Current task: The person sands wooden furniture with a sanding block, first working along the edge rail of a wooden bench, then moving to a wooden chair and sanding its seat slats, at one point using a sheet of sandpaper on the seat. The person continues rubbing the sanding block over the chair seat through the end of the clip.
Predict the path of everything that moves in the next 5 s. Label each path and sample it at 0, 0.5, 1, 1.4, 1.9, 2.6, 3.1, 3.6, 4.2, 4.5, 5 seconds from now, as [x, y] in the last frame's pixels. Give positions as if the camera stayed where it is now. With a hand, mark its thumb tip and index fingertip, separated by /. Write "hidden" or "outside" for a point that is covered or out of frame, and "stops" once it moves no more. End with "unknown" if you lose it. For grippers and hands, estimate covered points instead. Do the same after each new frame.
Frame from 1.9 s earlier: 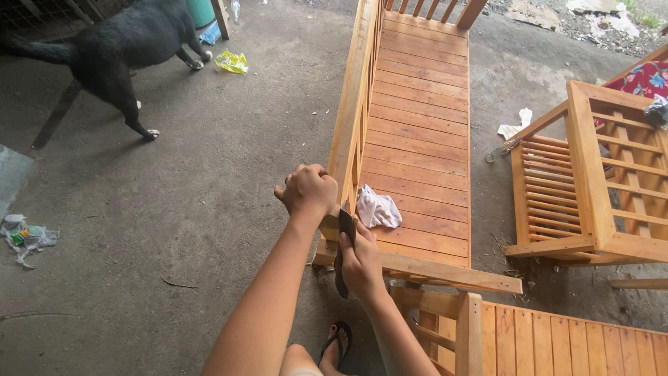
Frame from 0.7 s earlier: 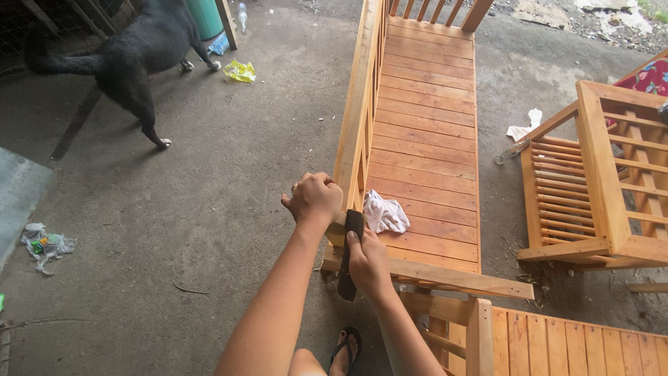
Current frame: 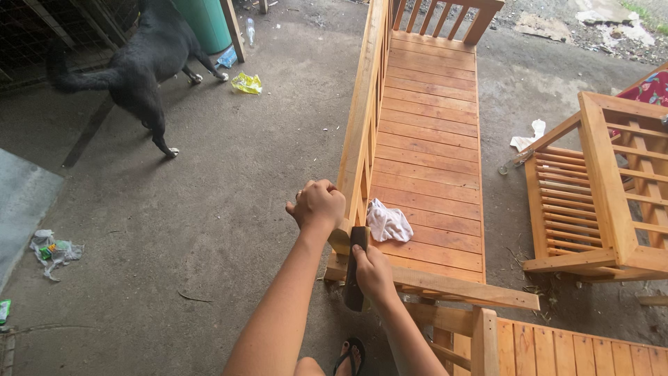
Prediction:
black and yellow sanding block: [356, 268] [351, 271] [356, 273] [363, 269] [368, 238] [368, 234] [375, 250] [371, 259] [369, 264] [369, 270] [368, 264]
left hand: [330, 195]/[335, 192] [326, 196]/[331, 194] [331, 202]/[336, 198] [337, 205]/[341, 201] [340, 202]/[342, 200] [343, 201]/[346, 197] [346, 208]/[349, 204] [346, 207]/[348, 206] stops
right hand: [358, 246]/[357, 260] [353, 248]/[354, 257] [357, 250]/[356, 259] [364, 249]/[365, 264] [368, 233]/[375, 202] [364, 236]/[367, 214] [375, 236]/[366, 246] [371, 241]/[361, 248] [369, 242]/[363, 256] [370, 247]/[367, 256] [367, 242]/[364, 259]

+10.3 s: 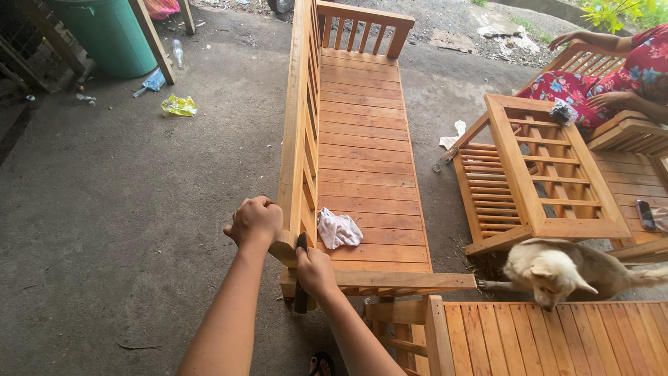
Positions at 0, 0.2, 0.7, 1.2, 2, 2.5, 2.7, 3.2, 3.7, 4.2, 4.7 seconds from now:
black and yellow sanding block: [301, 273] [302, 275] [302, 266] [302, 279] [300, 271] [300, 277] [300, 279] [292, 270] [291, 267] [268, 182] [262, 170]
left hand: [265, 209]/[271, 206] [266, 212]/[272, 209] [268, 210]/[276, 208] [267, 220]/[272, 215] [264, 215]/[270, 211] [263, 213]/[267, 209] [260, 215]/[268, 212] [258, 214]/[263, 210] [256, 215]/[263, 212] [225, 194]/[231, 193] [205, 156]/[214, 157]
right hand: [298, 246]/[301, 261] [299, 248]/[300, 264] [301, 238]/[303, 254] [299, 251]/[302, 265] [295, 246]/[297, 263] [295, 251]/[300, 263] [295, 253]/[298, 268] [287, 244]/[293, 258] [287, 241]/[286, 259] [249, 192]/[253, 170] [251, 186]/[260, 155]

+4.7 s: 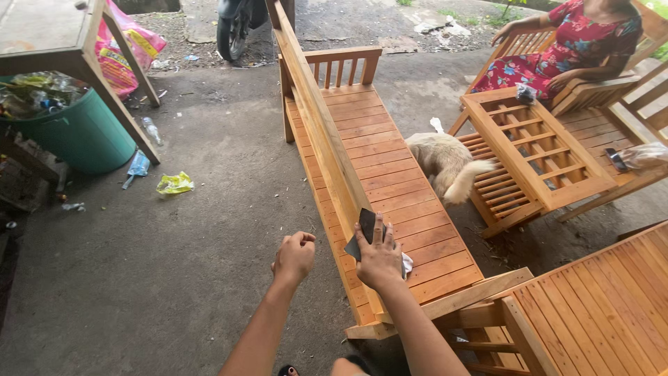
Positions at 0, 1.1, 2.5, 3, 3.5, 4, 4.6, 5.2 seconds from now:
black and yellow sanding block: [365, 238] [325, 120] [338, 159] [340, 157] [356, 192] [368, 215] [366, 209] [356, 198]
left hand: [309, 244]/[311, 240] [311, 125]/[313, 122] [347, 133]/[351, 132] [352, 134]/[355, 137] [353, 141]/[354, 146] stops
right hand: [361, 258]/[357, 224] [316, 134]/[325, 106] [328, 163]/[344, 151] [337, 160]/[342, 153] [352, 198]/[361, 186] [363, 220]/[366, 208] [362, 215]/[366, 204] [351, 208]/[355, 196]

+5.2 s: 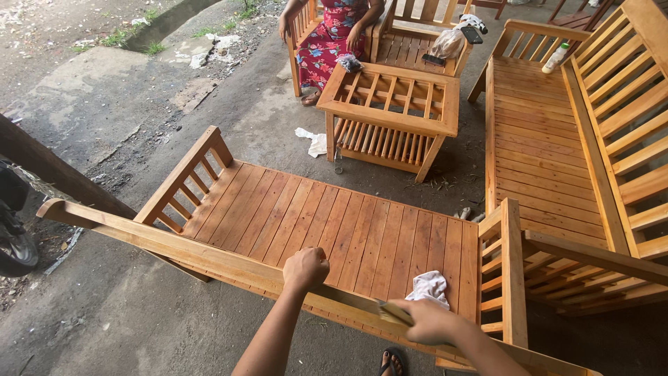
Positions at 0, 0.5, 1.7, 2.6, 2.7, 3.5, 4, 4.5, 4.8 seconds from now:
black and yellow sanding block: [399, 313] [374, 308] [359, 300] [373, 296] [382, 297] [343, 290] [359, 290] [387, 299] [363, 299]
right hand: [415, 335]/[389, 309] [385, 323]/[367, 296] [354, 302]/[346, 289] [367, 297]/[380, 312] [376, 300]/[391, 316] [343, 292]/[355, 303] [359, 296]/[370, 311] [385, 303]/[396, 321] [367, 306]/[375, 321]

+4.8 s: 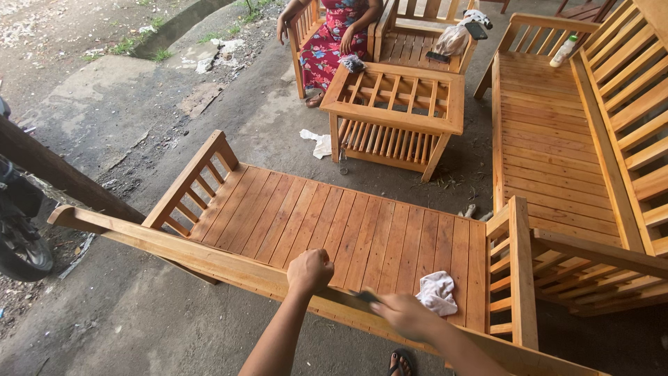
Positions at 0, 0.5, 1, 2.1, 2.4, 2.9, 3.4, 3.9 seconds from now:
black and yellow sanding block: [372, 300] [342, 292] [417, 304] [376, 304] [395, 306] [425, 310] [413, 309] [451, 320]
left hand: [327, 262]/[326, 264] [326, 258]/[327, 261] [318, 259]/[316, 255] [310, 254]/[311, 258] [309, 253]/[311, 258] stops
right hand: [377, 307]/[385, 321] [344, 296]/[340, 290] [417, 305]/[413, 296] [377, 329]/[361, 293] [398, 338]/[374, 296] [431, 347]/[402, 303] [414, 339]/[398, 302] [458, 336]/[445, 321]

